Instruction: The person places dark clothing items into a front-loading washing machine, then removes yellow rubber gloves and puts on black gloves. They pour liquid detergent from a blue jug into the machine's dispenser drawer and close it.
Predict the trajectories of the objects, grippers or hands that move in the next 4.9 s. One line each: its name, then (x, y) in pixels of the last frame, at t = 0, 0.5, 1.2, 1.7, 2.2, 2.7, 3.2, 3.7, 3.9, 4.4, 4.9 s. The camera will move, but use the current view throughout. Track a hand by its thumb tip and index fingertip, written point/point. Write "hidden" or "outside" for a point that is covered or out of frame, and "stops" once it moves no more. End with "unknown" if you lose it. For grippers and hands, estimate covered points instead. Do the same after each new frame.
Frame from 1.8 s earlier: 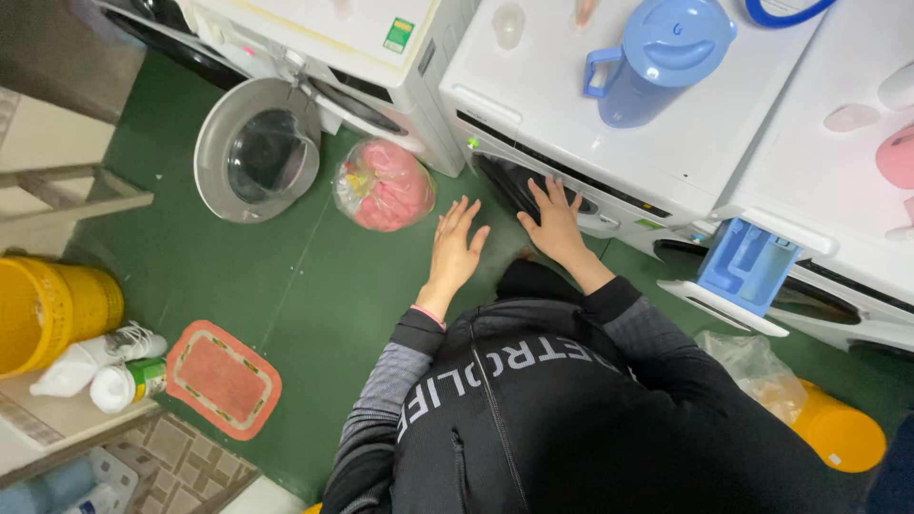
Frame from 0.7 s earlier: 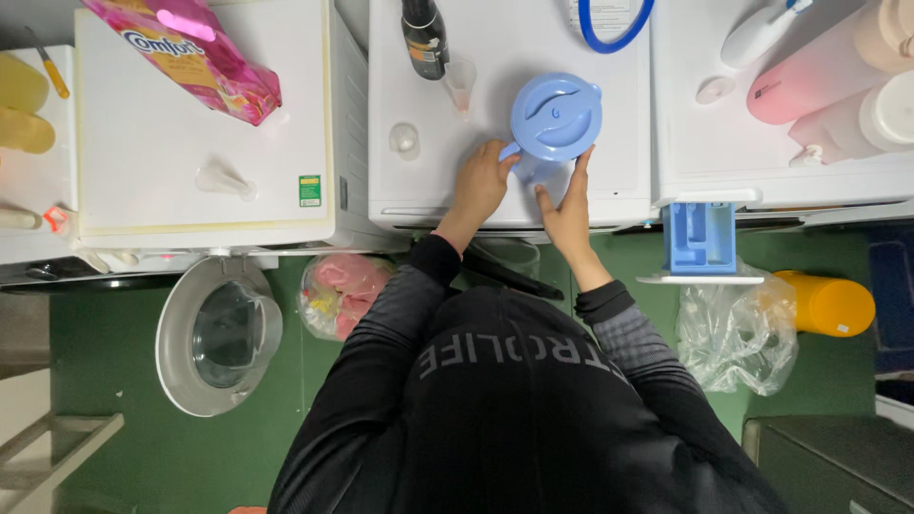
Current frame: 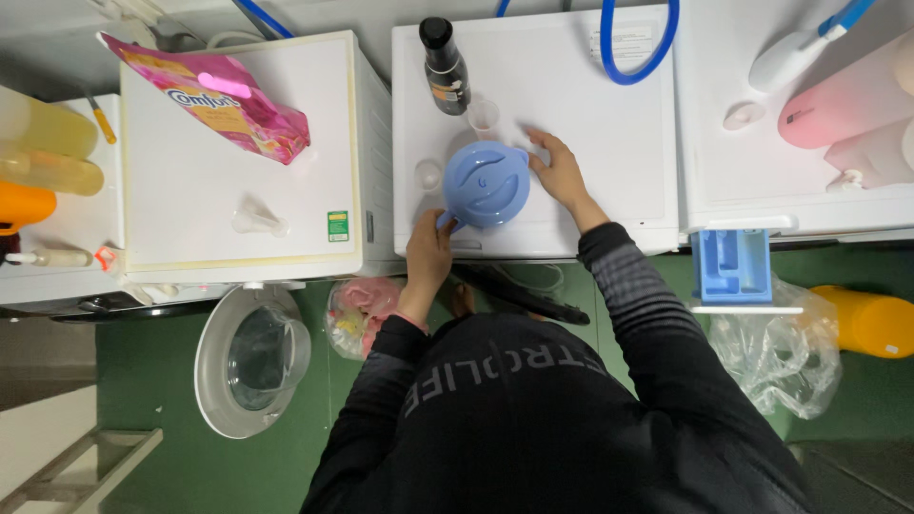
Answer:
blue plastic jug with lid: (486, 186) (484, 184) (521, 149) (519, 148) (521, 144) (536, 141) (540, 140) (540, 139) (539, 139) stops
clear plastic measuring cup: (483, 117) (511, 113) (593, 157) (579, 162) (580, 165) (586, 160) (584, 158) (582, 156) stops
left hand: (449, 220)/(445, 215) (452, 218)/(447, 210) (486, 169)/(478, 168) (484, 145)/(478, 173) (493, 126)/(484, 150) (524, 113)/(495, 137) (534, 111)/(506, 133) (538, 109)/(508, 133) (538, 111)/(507, 134) (537, 109)/(506, 133) (527, 110)/(503, 135)
right hand: (527, 158)/(531, 131) (499, 129)/(515, 112) (578, 170)/(612, 160) (565, 177)/(597, 169) (576, 177)/(609, 165) (586, 173)/(618, 160) (587, 172)/(620, 157) (587, 168)/(618, 156) stops

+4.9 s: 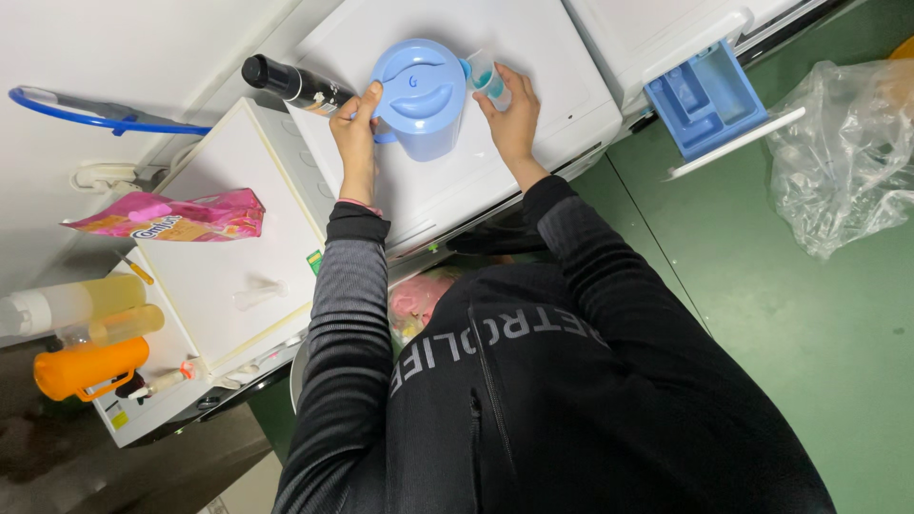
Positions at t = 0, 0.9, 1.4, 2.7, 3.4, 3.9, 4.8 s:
blue plastic jug with lid: (420, 97) (423, 98) (411, 106) (392, 123) (434, 134) stops
clear plastic measuring cup: (488, 79) (489, 76) (474, 81) (487, 71) (589, 163) (677, 135) (711, 93)
left hand: (374, 86)/(370, 121) (377, 86)/(371, 123) (361, 109)/(370, 131) (417, 159)/(390, 142) (580, 200)/(572, 180) (667, 177)/(652, 156) (673, 120)/(668, 123)
right hand: (476, 99)/(496, 67) (476, 97)/(498, 64) (461, 100)/(482, 67) (474, 101)/(497, 69) (563, 188)/(601, 174) (710, 179)/(751, 132) (792, 145)/(793, 110)

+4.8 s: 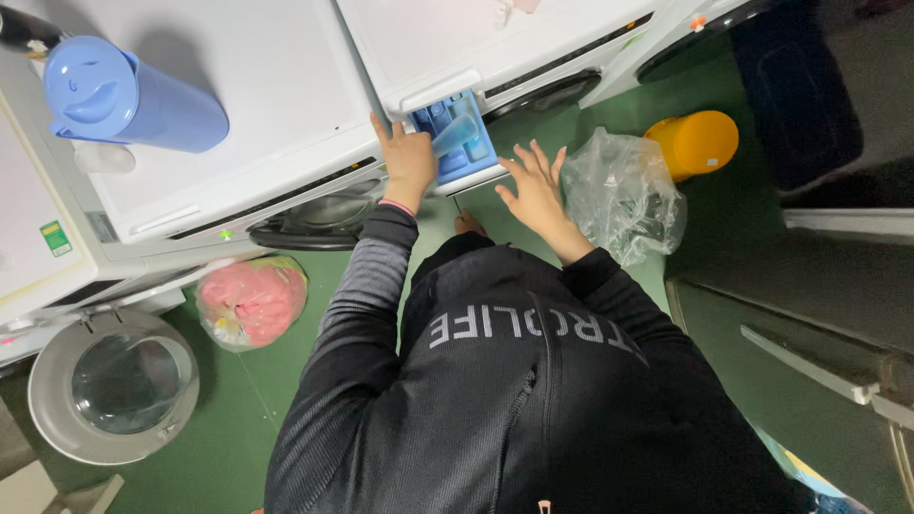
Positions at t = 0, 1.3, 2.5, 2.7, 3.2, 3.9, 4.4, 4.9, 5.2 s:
clear plastic measuring cup: (454, 136) (471, 135) (468, 133) (468, 129) (465, 128) (464, 130) (467, 142) stops
left hand: (424, 152)/(422, 154) (464, 158)/(453, 150) (463, 159)/(450, 144) (462, 157)/(449, 142) (461, 156)/(447, 142) (462, 158)/(446, 144) (466, 165)/(451, 160) stops
right hand: (500, 191)/(501, 162) (507, 165)/(501, 122) (501, 150)/(477, 116) (506, 143)/(476, 117) (503, 170)/(481, 115) stops

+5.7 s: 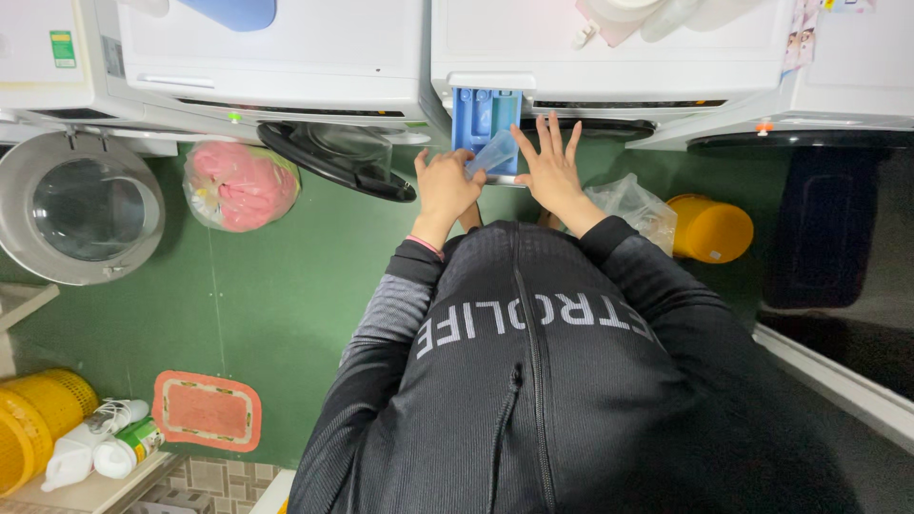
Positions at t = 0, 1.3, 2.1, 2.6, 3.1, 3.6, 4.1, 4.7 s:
clear plastic measuring cup: (494, 151) (496, 156) (495, 149) (496, 143) (494, 141) (493, 140) (490, 135) (490, 131)

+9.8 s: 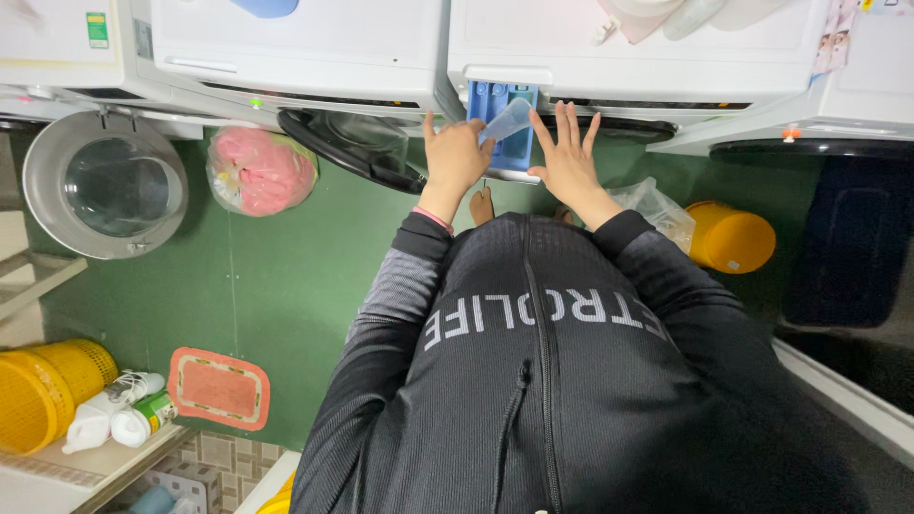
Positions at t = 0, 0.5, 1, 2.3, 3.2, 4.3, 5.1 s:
clear plastic measuring cup: (507, 121) (506, 131) (504, 142) (506, 153) (503, 140) stops
left hand: (491, 141)/(482, 128) (490, 151)/(483, 138) (489, 164)/(479, 153) (494, 175)/(484, 158) (489, 164)/(479, 151) stops

